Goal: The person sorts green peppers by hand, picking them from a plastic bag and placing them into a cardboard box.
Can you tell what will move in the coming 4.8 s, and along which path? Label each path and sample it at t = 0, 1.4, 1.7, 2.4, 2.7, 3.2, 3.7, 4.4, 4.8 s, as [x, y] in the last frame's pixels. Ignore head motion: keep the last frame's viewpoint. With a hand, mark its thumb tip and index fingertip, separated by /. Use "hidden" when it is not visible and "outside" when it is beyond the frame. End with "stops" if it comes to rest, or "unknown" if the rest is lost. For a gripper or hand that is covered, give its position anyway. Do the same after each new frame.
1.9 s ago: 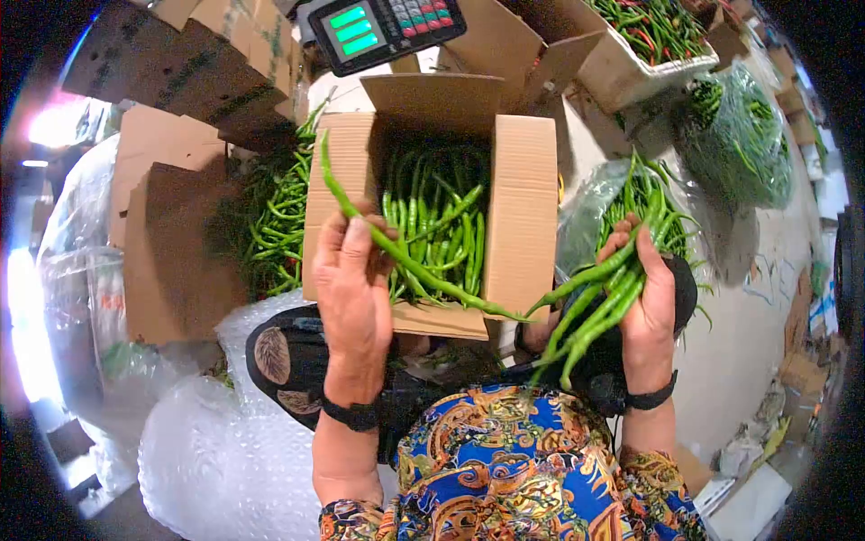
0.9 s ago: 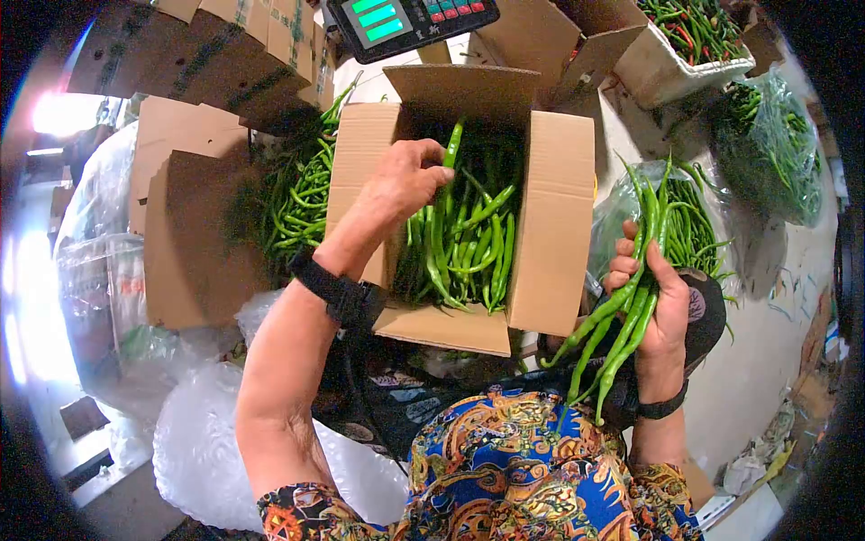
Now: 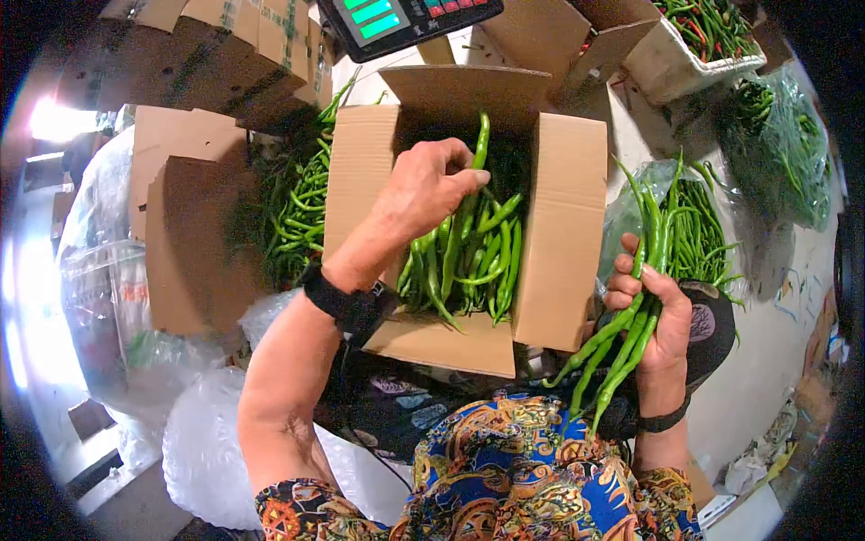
long green pepper: [469, 196] [486, 106] [226, 160] hidden hidden hidden hidden hidden hidden
bunch of green peppers: [638, 300] [623, 296] [631, 316] [611, 307] [615, 310] [651, 336] [596, 307] [649, 335] [672, 297]
few green peppers: hidden hidden hidden [595, 290] [591, 291] [244, 275] hidden hidden hidden
left hand: [482, 178]/[464, 179] [503, 210]/[478, 180] [196, 208]/[186, 190] [579, 338]/[573, 316] [608, 352]/[604, 306] [269, 302]/[254, 283] [593, 350]/[588, 311] [584, 384]/[590, 354] [617, 377]/[624, 342]
right hand: [645, 271]/[624, 238] [632, 307]/[594, 242] [663, 303]/[611, 233] [651, 273]/[604, 236] [623, 317]/[595, 257] [673, 311]/[641, 285] [616, 306]/[588, 260] [693, 288]/[674, 276] [682, 311]/[653, 280]

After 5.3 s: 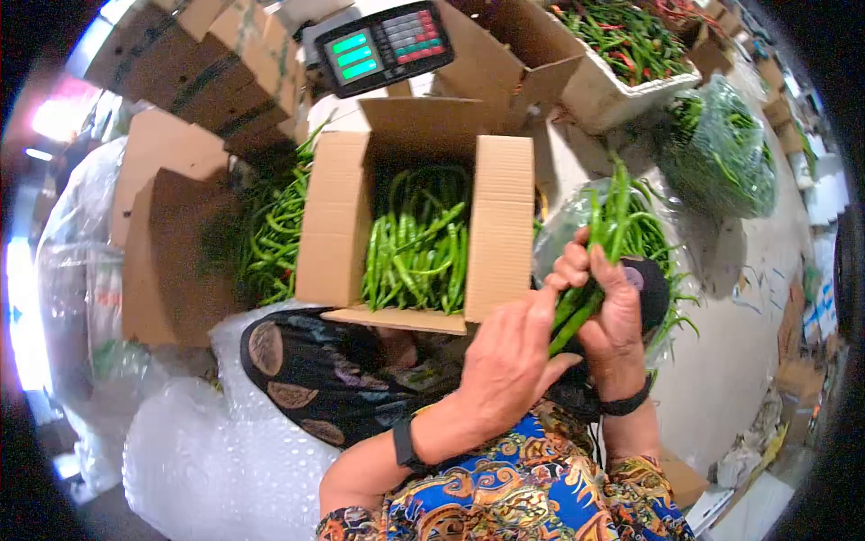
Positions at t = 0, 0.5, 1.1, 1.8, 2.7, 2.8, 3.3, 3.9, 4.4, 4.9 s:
bunch of green peppers: [595, 264] [447, 210] [428, 178] [437, 221] hidden hidden hidden hidden hidden hidden
bunch of green peppers: hidden hidden hidden hidden hidden hidden [618, 256] [615, 241] [627, 236] [628, 244]
left hand: [565, 353]/[552, 284] [414, 269]/[413, 216] [390, 187]/[365, 165] [451, 238]/[425, 211] [458, 258]/[436, 250] [457, 257]/[432, 257] [565, 330]/[555, 317] [582, 344]/[575, 334] [555, 335]/[549, 332] [538, 330]/[536, 327]
right hand: [601, 249]/[579, 231] [494, 245]/[495, 212] [415, 202]/[413, 200] [510, 303]/[500, 284] [658, 327]/[656, 323] [661, 331]/[659, 328] [613, 271]/[631, 248] [614, 257]/[633, 242] [630, 256]/[625, 241] [629, 262]/[630, 248]

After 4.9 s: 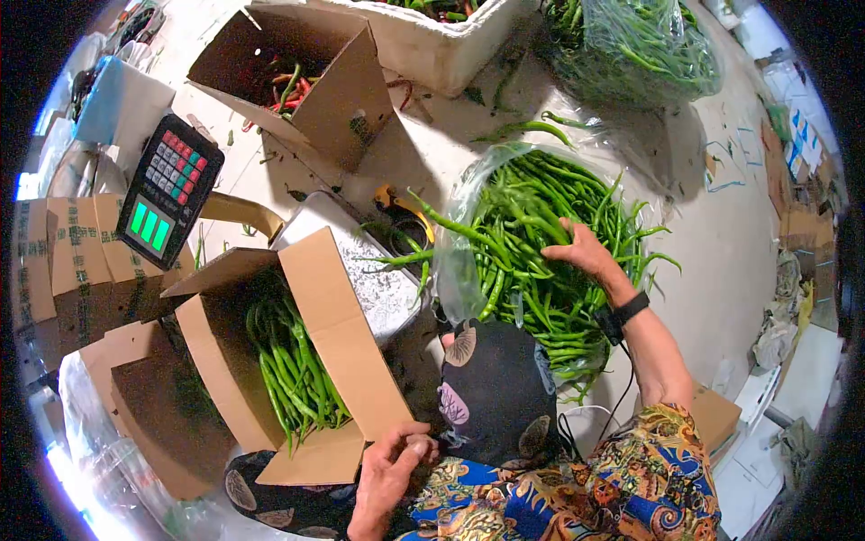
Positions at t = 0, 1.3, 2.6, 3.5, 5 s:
bunch of green peppers: [538, 230] [709, 498] [455, 490] [431, 457] [389, 524]
left hand: [422, 444]/[425, 432] outside [404, 534]/[388, 533] [306, 529]/[321, 491] [303, 533]/[323, 523]
right hand: [543, 259]/[545, 228] [763, 430]/[757, 394] [511, 457]/[492, 386] [411, 449]/[392, 418] outside/[407, 505]

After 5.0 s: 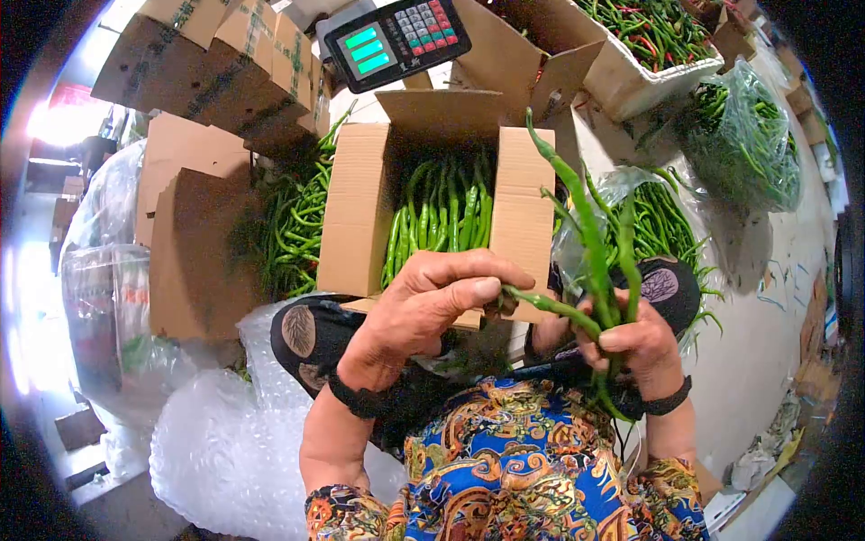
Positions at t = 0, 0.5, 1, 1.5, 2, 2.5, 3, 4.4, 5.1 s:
bunch of green peppers: [604, 284] [600, 314] [626, 285] [597, 292] [589, 293] [613, 285] [623, 300] [468, 228] [444, 227]
few green peppers: hidden hidden hidden [573, 297] [560, 291] [529, 248] [501, 223] hidden hidden
left hand: [493, 291]/[518, 288] [474, 370]/[500, 359] [497, 377]/[518, 346] [577, 321]/[594, 312] [569, 325]/[591, 312] [554, 287]/[555, 276] [523, 251]/[523, 235] [462, 261]/[446, 221] [438, 253]/[420, 237]
right hand: [608, 342]/[580, 310] [608, 365]/[584, 338] [638, 250]/[615, 237] [612, 251]/[587, 239] [616, 287]/[583, 242] [605, 307]/[585, 282] [630, 274]/[610, 247] [460, 183]/[451, 182] [440, 176]/[439, 165]

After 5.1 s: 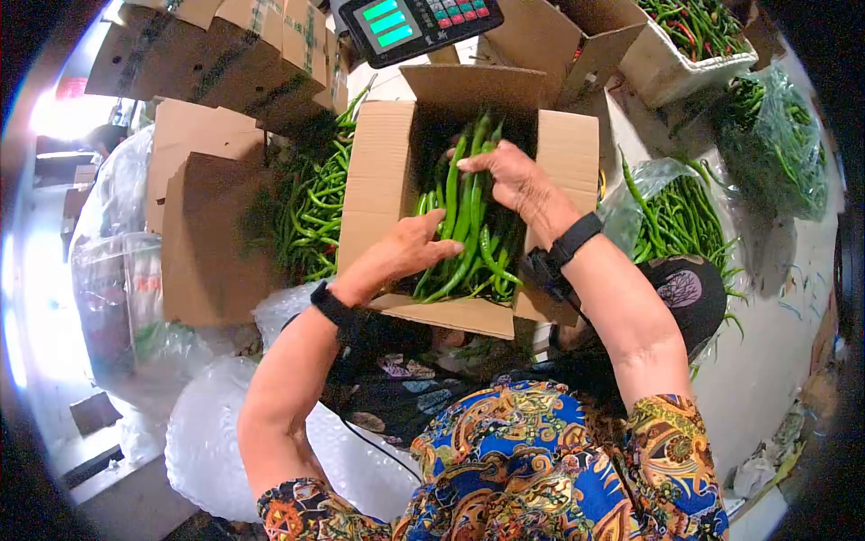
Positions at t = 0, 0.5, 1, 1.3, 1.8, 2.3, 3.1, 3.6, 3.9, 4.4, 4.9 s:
bunch of green peppers: hidden hidden hidden hidden hidden hidden hidden hidden [680, 323] [737, 350] [752, 377]
left hand: [458, 245]/[440, 226] [453, 274]/[433, 243] [470, 268]/[448, 252] [457, 258]/[442, 244] [480, 234]/[482, 202] [487, 256]/[492, 214] [566, 355]/[564, 315] [596, 381]/[604, 353] [583, 393]/[589, 366] [584, 401]/[592, 376] [647, 423]/[654, 399]
right hand: [463, 161]/[462, 148] [487, 164]/[508, 140] [487, 274]/[486, 270] [504, 279]/[500, 255] [575, 337]/[570, 291] [697, 317]/[696, 315] [639, 358]/[651, 337] [633, 342]/[643, 320] [652, 348]/[662, 328] [734, 349]/[737, 329] [743, 397]/[749, 347]

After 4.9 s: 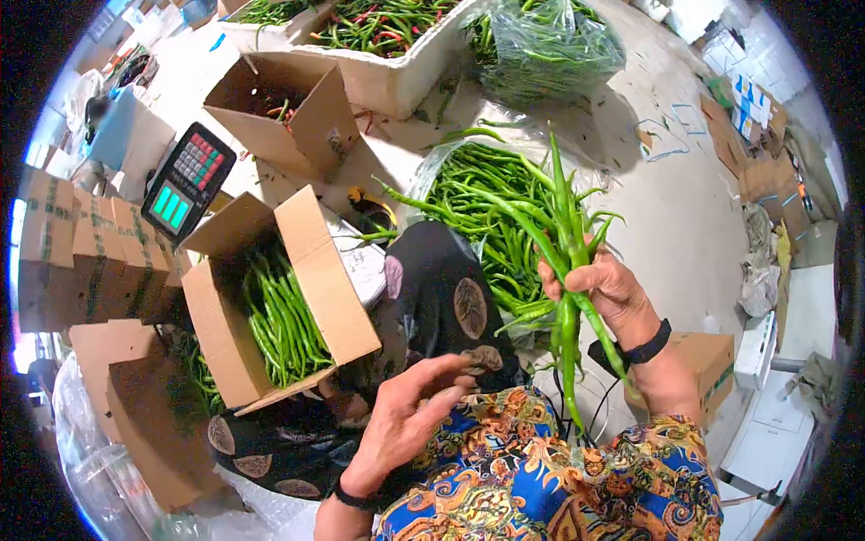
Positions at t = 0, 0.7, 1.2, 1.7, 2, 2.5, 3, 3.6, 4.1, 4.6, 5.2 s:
bunch of green peppers: [568, 264] [460, 300] [425, 301] [430, 282] [427, 300] [399, 303] [382, 311] [387, 312] [429, 296] [407, 313] [396, 288]
pair of green peppers: hidden hidden [394, 354] [390, 342] [332, 346] [243, 337] stops
pair of green peppers: hidden hidden hidden hidden hidden hidden hidden [349, 319] [351, 349] [362, 351] [387, 371]
left hand: [457, 389]/[458, 364] [460, 379]/[432, 332] [394, 362]/[413, 347] [400, 382]/[427, 355] [356, 384]/[371, 362] [255, 353]/[262, 340] [283, 362]/[280, 334] [364, 374]/[376, 338] [342, 381]/[370, 349] [345, 382]/[385, 358] [384, 421]/[402, 428]
right hand: [568, 290]/[543, 244] [447, 307]/[449, 269] [409, 316]/[403, 291] [417, 269]/[403, 243] [407, 266]/[393, 240] [391, 297]/[373, 262] [377, 284]/[355, 270] [370, 320]/[349, 287] [409, 283]/[395, 267] [393, 288]/[375, 284] [385, 284]/[381, 279]

